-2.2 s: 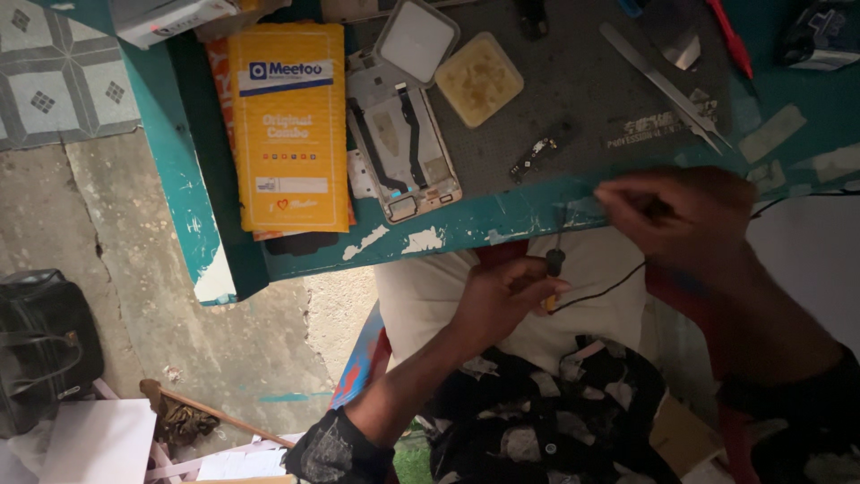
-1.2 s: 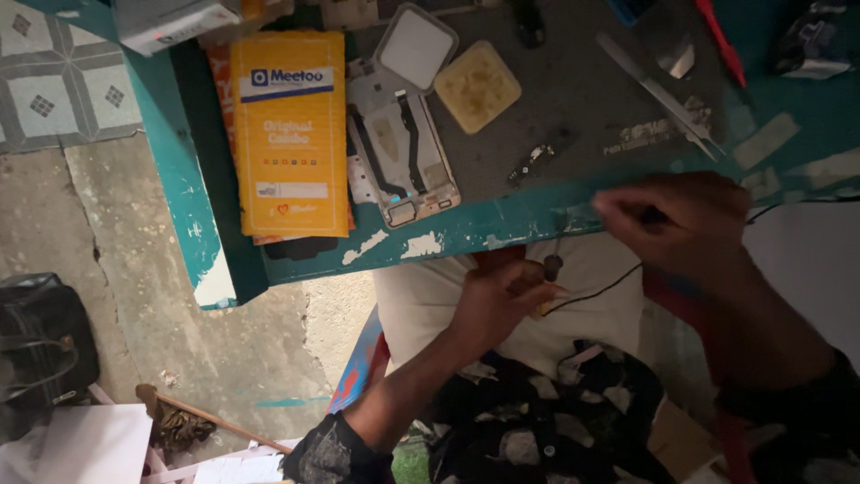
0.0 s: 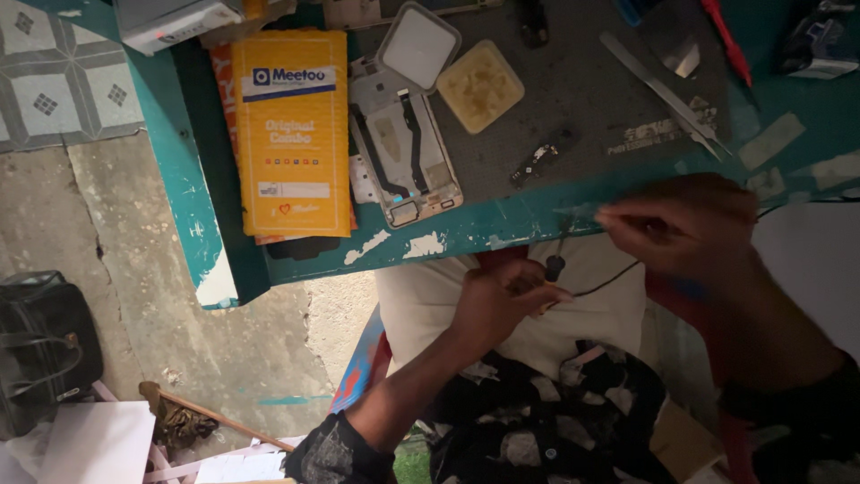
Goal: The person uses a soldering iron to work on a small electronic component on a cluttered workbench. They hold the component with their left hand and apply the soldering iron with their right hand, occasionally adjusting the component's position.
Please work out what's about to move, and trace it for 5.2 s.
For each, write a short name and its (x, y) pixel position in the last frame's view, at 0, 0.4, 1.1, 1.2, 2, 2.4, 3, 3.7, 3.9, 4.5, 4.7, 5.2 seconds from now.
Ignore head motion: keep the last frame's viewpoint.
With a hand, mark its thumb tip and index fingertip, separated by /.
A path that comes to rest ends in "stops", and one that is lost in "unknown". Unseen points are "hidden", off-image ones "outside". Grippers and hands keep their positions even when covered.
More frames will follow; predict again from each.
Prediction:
left hand: (562, 297)/(544, 288) (566, 299)/(542, 285) (568, 300)/(539, 291) (568, 300)/(539, 287) (545, 288)/(556, 279) (544, 293)/(563, 282) (543, 288)/(565, 281) stops

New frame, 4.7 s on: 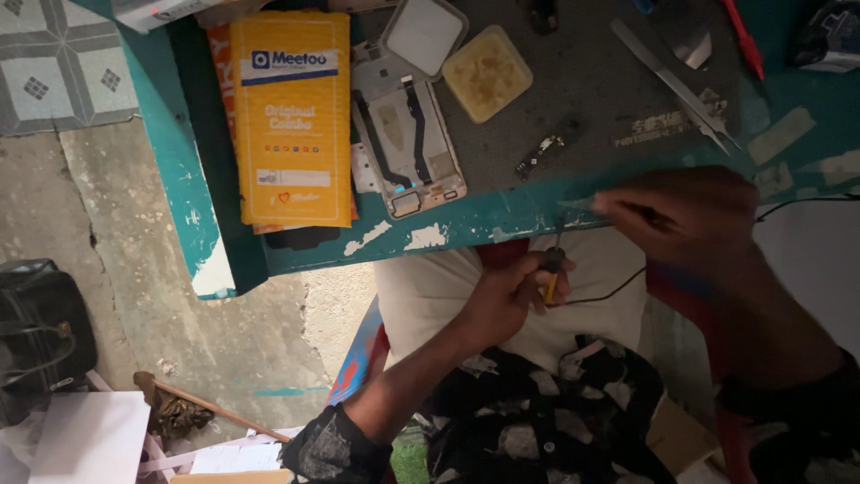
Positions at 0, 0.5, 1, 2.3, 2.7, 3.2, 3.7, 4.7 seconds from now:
yellow-handled soldering iron: (554, 262) (553, 260) (551, 263) (538, 277) (539, 282) (567, 278) (632, 254) (756, 170)
small black circuit board: (547, 147) (547, 147) (547, 147) (547, 147) (547, 147) (547, 147) (547, 147) (603, 100)
left hand: (542, 275)/(567, 267) (537, 279)/(565, 265) (542, 279)/(561, 270) (533, 287)/(547, 282) (533, 292)/(548, 287) (561, 297)/(570, 288) (623, 305)/(619, 246) (556, 155)/(564, 119)
right hand: (604, 205)/(611, 191) (604, 208)/(611, 194) (612, 188)/(620, 177) (754, 155)/(779, 112) (762, 179)/(791, 140) (646, 299)/(641, 279) (630, 300)/(626, 264) (726, 190)/(761, 158)

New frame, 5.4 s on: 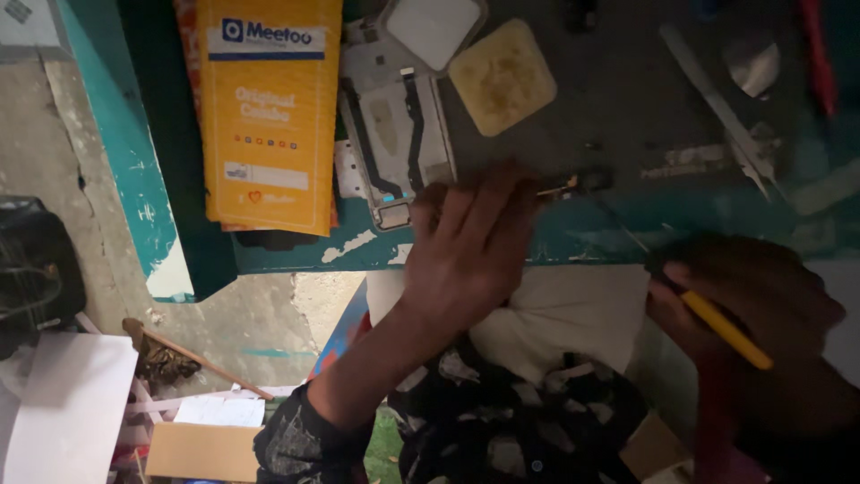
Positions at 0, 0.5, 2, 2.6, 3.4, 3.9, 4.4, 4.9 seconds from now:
yellow-handled soldering iron: (677, 284) (674, 286) (691, 296) (675, 287) (664, 285) (673, 291) (681, 293) (680, 295)
small black circuit board: (567, 184) (556, 158) (551, 159) (548, 162) (538, 161) (538, 164) stops
left hand: (529, 214)/(527, 183) (534, 209)/(519, 171) (529, 211)/(519, 178) (527, 214)/(523, 190) (524, 210)/(514, 184) (517, 218)/(506, 187) (517, 213)/(512, 190) (520, 214)/(512, 194)
right hand: (653, 291)/(672, 262) (658, 306)/(670, 275) (684, 314)/(696, 273) (654, 302)/(674, 270) (649, 294)/(668, 269) (658, 311)/(674, 273) (661, 316)/(676, 274) (651, 307)/(711, 300)

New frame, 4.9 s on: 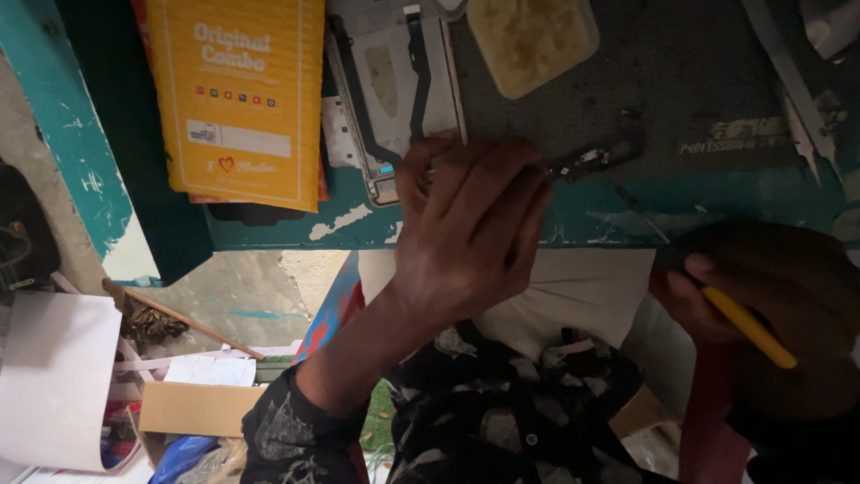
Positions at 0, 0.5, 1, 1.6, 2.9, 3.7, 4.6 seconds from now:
yellow-handled soldering iron: (693, 278) (691, 280) (683, 285) (679, 282) (684, 284) (684, 284) (644, 281)
small black circuit board: (590, 157) (588, 150) (594, 144) (597, 139) (600, 139) (600, 141) (554, 159)
left hand: (542, 197)/(537, 175) (544, 198)/(535, 176) (542, 196)/(537, 175) (543, 188)/(544, 168) (543, 191)/(547, 173) (545, 192)/(546, 173) (513, 210)/(504, 188)
right hand: (660, 288)/(727, 285) (678, 271)/(645, 277) (673, 316)/(663, 280) (682, 312)/(684, 270) (671, 311)/(670, 269) (693, 314)/(681, 275) (627, 266)/(635, 251)

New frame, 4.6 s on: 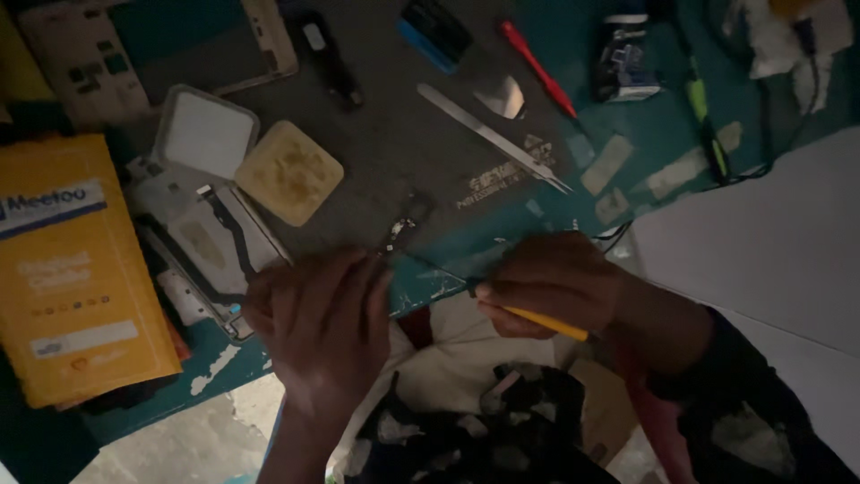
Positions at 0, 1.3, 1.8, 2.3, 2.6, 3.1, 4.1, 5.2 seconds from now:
yellow-handled soldering iron: (493, 298) (443, 346) (424, 348) (423, 353) (424, 357) (424, 364) (418, 345) (454, 217)
small black circuit board: (399, 229) (357, 251) (357, 251) (357, 251) (357, 251) (357, 251) (357, 251) (361, 201)
left hand: (386, 281)/(367, 267) (470, 379)/(454, 355) (449, 382)/(445, 355) (447, 384)/(446, 350) (449, 390)/(447, 353) (448, 396)/(446, 359) (415, 357)/(424, 340) (351, 266)/(343, 252)
right hand: (482, 291)/(468, 280) (472, 401)/(470, 396) (543, 260)/(528, 235) outside outside outside (431, 357)/(397, 379) (446, 232)/(448, 196)

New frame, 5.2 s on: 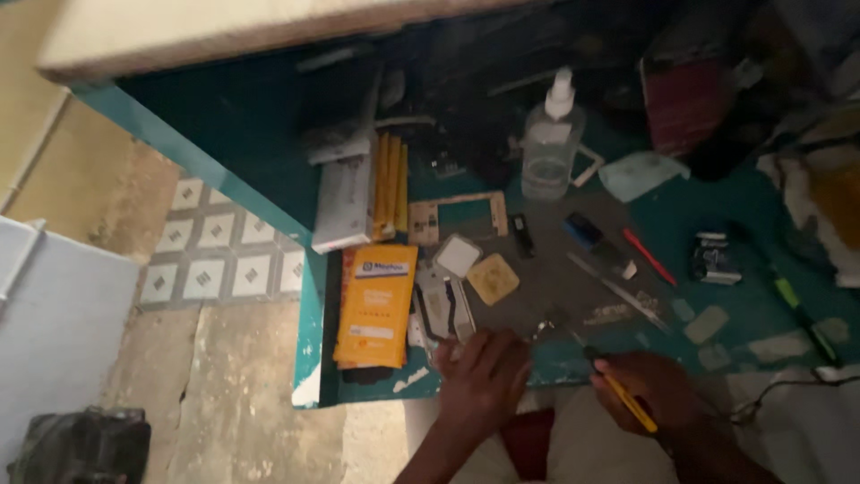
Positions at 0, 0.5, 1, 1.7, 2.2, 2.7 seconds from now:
yellow-handled soldering iron: (603, 371) (618, 391) (627, 392) (630, 401) (630, 399) (645, 413)
left hand: (525, 367)/(525, 354) (527, 355)/(523, 339) (537, 348)/(529, 337) (545, 357)/(526, 347) stops
right hand: (594, 383)/(600, 351) (620, 411)/(622, 384) (625, 393)/(627, 383) (626, 407)/(629, 395) (626, 402)/(630, 392) (644, 417)/(649, 398)

